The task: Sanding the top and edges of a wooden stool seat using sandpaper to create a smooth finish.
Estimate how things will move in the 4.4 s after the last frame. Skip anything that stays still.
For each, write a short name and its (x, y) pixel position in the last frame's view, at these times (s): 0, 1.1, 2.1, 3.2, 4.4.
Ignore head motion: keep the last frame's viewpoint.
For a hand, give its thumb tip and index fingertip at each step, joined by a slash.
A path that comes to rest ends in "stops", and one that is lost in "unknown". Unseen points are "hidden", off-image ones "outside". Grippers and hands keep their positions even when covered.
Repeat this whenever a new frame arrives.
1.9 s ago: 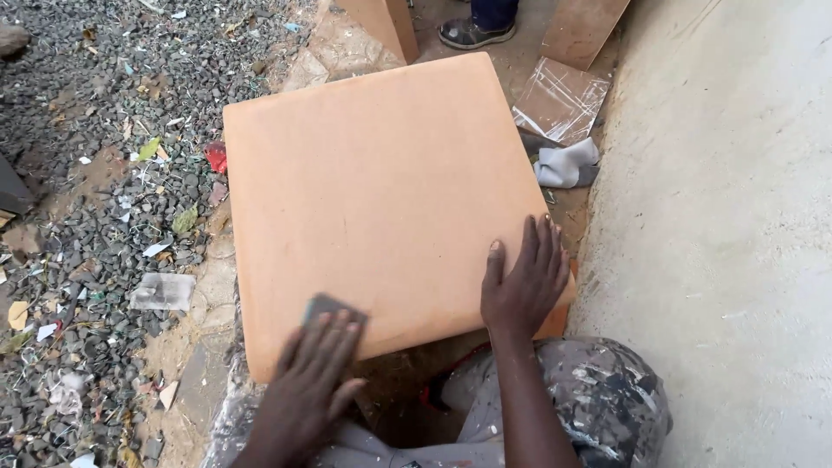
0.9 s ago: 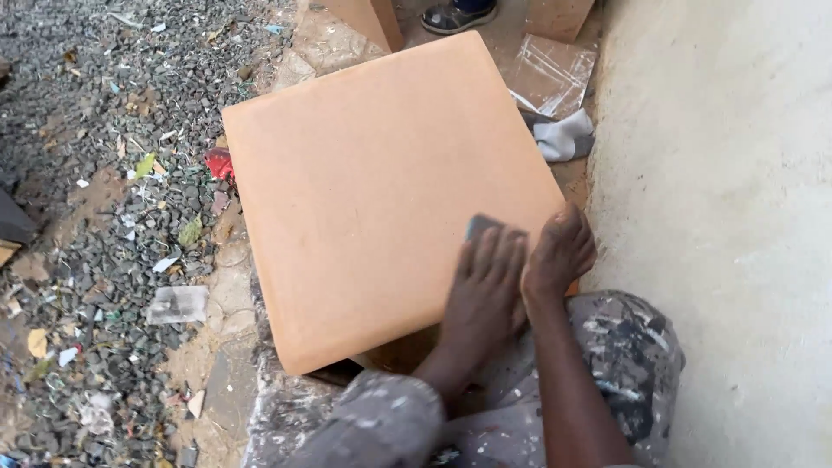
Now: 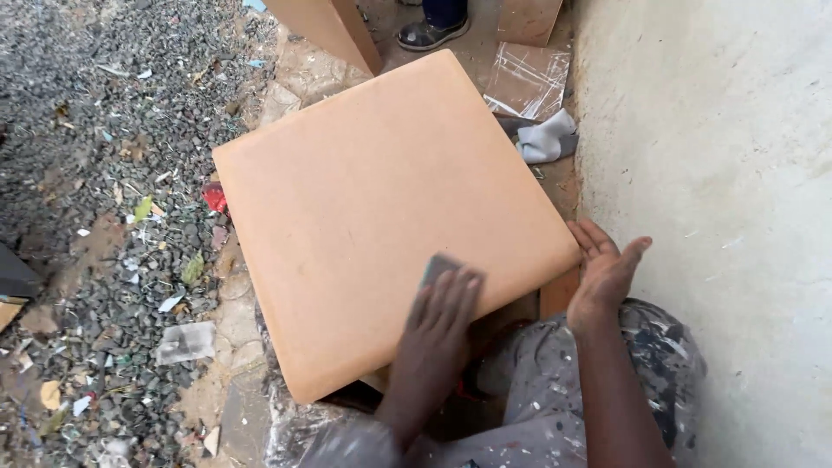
tan wooden stool: (383, 214) (385, 200) (385, 202) (395, 191) (401, 213)
folded dark sandpaper: (450, 279) (582, 231) (504, 244) (319, 332) (334, 339)
left hand: (457, 335)/(470, 281) (590, 283)/(620, 237) (516, 301)/(536, 242) (361, 373)/(341, 333) (381, 389)/(361, 335)
right hand: (651, 244)/(579, 219) (676, 249)/(610, 226) (638, 220)/(591, 212) (541, 226)/(582, 221) (428, 274)/(444, 238)

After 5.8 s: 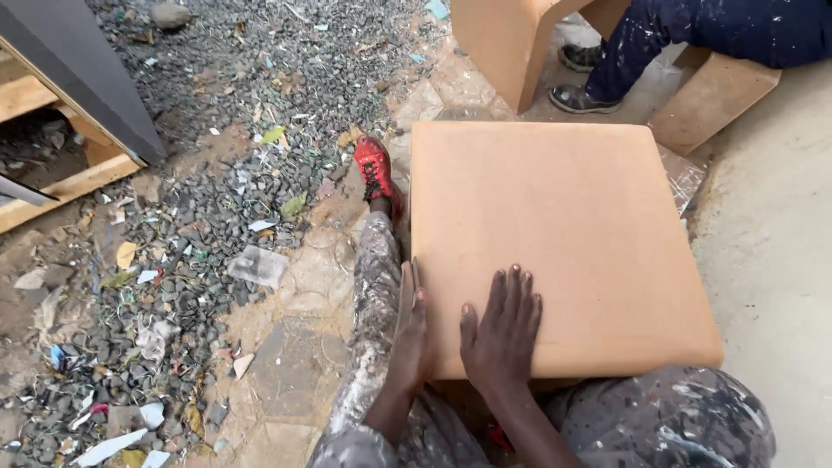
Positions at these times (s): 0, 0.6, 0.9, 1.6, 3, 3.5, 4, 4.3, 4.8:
tan wooden stool: (549, 237) (547, 234) (560, 244) (557, 234) (497, 228) (539, 247) (574, 243) (557, 214) (546, 211)
folded dark sandpaper: (415, 283) (410, 262) (425, 303) (418, 239) (327, 273) (335, 268) (346, 262) (426, 178) (440, 281)
left hand: (421, 292)/(407, 265) (428, 263)/(407, 235) (443, 305)/(422, 279) (433, 237)/(415, 209) (360, 303)/(353, 286) unknown
right hand: (467, 310)/(503, 275) (469, 311)/(503, 275) (449, 249)/(463, 209) (448, 211)/(458, 183) (653, 147)/(656, 196) (582, 111)/(600, 140) (575, 347)/(577, 321) (616, 351)/(578, 334) (668, 287)/(656, 279)

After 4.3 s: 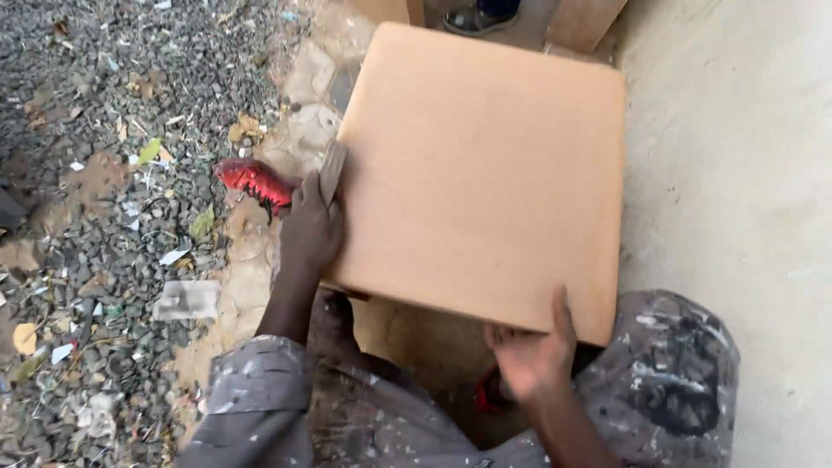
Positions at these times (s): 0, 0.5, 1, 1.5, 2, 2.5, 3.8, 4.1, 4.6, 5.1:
tan wooden stool: (481, 175) (467, 176) (498, 187) (482, 195) (476, 175) (468, 178) (478, 174) (487, 174) (477, 176) (469, 180)
folded dark sandpaper: (330, 173) (368, 283) (349, 298) (355, 217) (403, 311) (374, 282) (425, 296) (289, 141) (345, 238) (400, 333)
left hand: (334, 209)/(310, 179) (392, 306)/(345, 280) (374, 315)/(347, 297) (368, 211)/(338, 191) (461, 325)/(463, 292) (421, 283)/(419, 239) (455, 315)/(454, 275) (313, 161)/(306, 130) (336, 190)/(336, 160) (395, 315)/(355, 310)
right hand: (562, 306)/(527, 294) (598, 230)/(590, 221) (604, 205)/(652, 190) (397, 209)/(396, 176) (408, 184)/(391, 168) (419, 177)/(399, 158) (411, 188)/(388, 179) (399, 195)/(383, 180) (400, 189)/(380, 181) (384, 190)/(377, 186)

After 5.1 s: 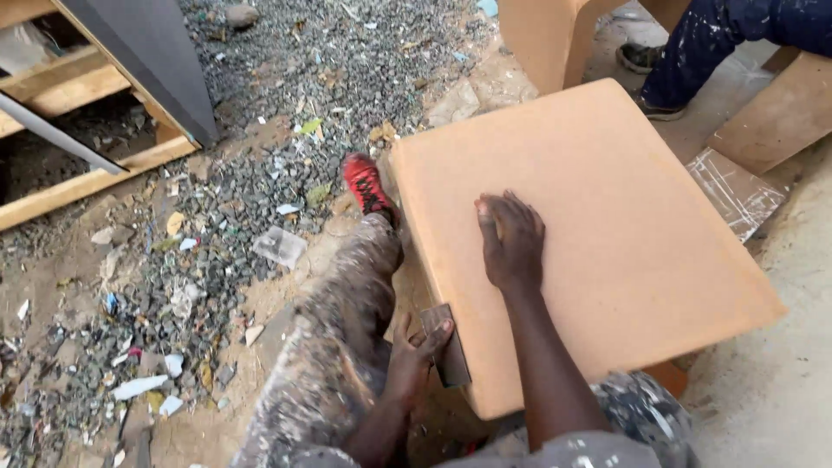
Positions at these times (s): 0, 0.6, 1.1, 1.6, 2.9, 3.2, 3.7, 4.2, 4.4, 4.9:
tan wooden stool: (566, 234) (577, 233) (571, 224) (559, 227) (566, 219) (566, 215) (562, 224) (554, 203) stops
folded dark sandpaper: (446, 344) (441, 295) (426, 261) (425, 241) (448, 262) (422, 193) (436, 248) (447, 259) (409, 164) (418, 193)
left hand: (449, 325)/(414, 308) (437, 266)/(433, 257) (436, 244)/(437, 251) (432, 234)/(434, 229) (447, 234)/(447, 237) (428, 168)/(425, 178) (439, 209)/(438, 217) (441, 233)/(446, 232) (405, 148)/(409, 147) (408, 173)/(397, 165)
right hand: (486, 212)/(479, 208) (473, 234)/(479, 215) (481, 226)/(484, 211) (485, 224)/(487, 207) (469, 178)/(473, 171) (468, 170)/(472, 164) (463, 171)/(466, 166) (460, 175)/(472, 157) (456, 173)/(468, 164) (450, 183)/(465, 162)

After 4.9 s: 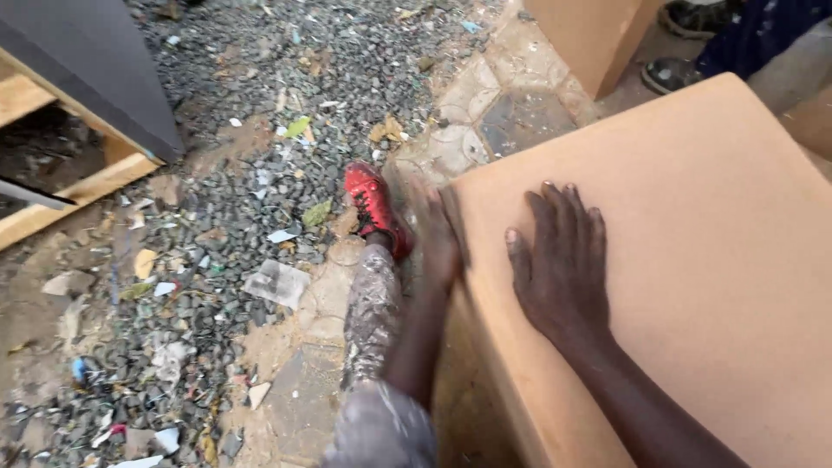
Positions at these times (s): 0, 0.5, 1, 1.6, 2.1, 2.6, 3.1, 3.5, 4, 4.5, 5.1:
tan wooden stool: (695, 279) (705, 294) (718, 288) (718, 277) (710, 290) (717, 298) (717, 294) (714, 287) (704, 282) (683, 299) (731, 359)
folded dark sandpaper: (450, 221) (436, 189) (435, 180) (462, 190) (469, 190) (481, 214) (449, 210) (436, 171) (447, 181) (524, 401) outside
left hand: (437, 198)/(418, 181) (462, 186)/(424, 161) (445, 179)/(414, 155) (490, 213)/(458, 169) (484, 212)/(465, 167) (493, 229)/(467, 181) (461, 223)/(434, 188) (452, 184)/(425, 160) (465, 196)/(444, 159) (579, 426)/(514, 378) outside
right hand: (514, 234)/(531, 199) (523, 225)/(537, 190) (517, 230)/(534, 195) (520, 222)/(535, 191) (522, 217)/(529, 192) (528, 220)/(538, 188) (535, 213)/(538, 185) (532, 215)/(534, 185) (537, 219)/(538, 191) (545, 242)/(529, 221) outside/(629, 413)

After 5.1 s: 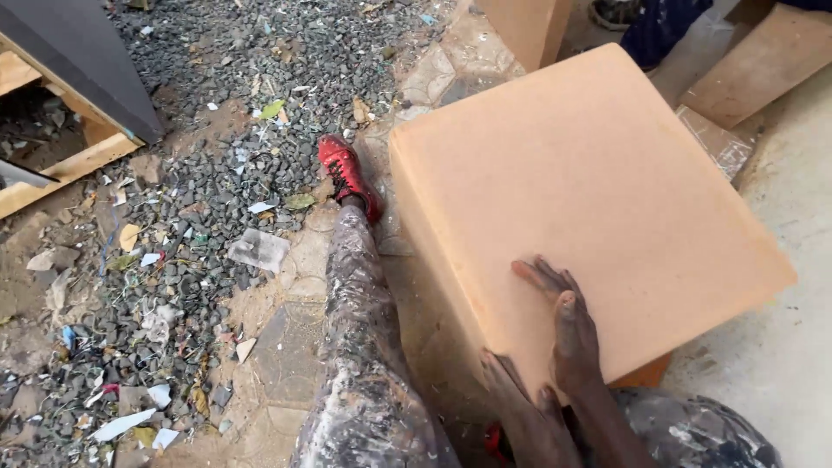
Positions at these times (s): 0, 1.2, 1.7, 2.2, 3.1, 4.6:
tan wooden stool: (572, 208) (528, 174) (528, 181) (521, 176) (517, 168) (521, 177)
folded dark sandpaper: (510, 377) (404, 301) (420, 321) (411, 309) (396, 275) (402, 276)
left hand: (540, 382)/(487, 357) (398, 285)/(387, 254) (419, 320)/(405, 288) (412, 321)/(403, 294) (411, 288)/(399, 267) (446, 303)/(451, 263)
right hand: (568, 298)/(521, 272) (489, 319)/(515, 321) (442, 262)/(448, 225) (444, 260)/(446, 226) (444, 248)/(444, 219) (469, 243)/(442, 230)

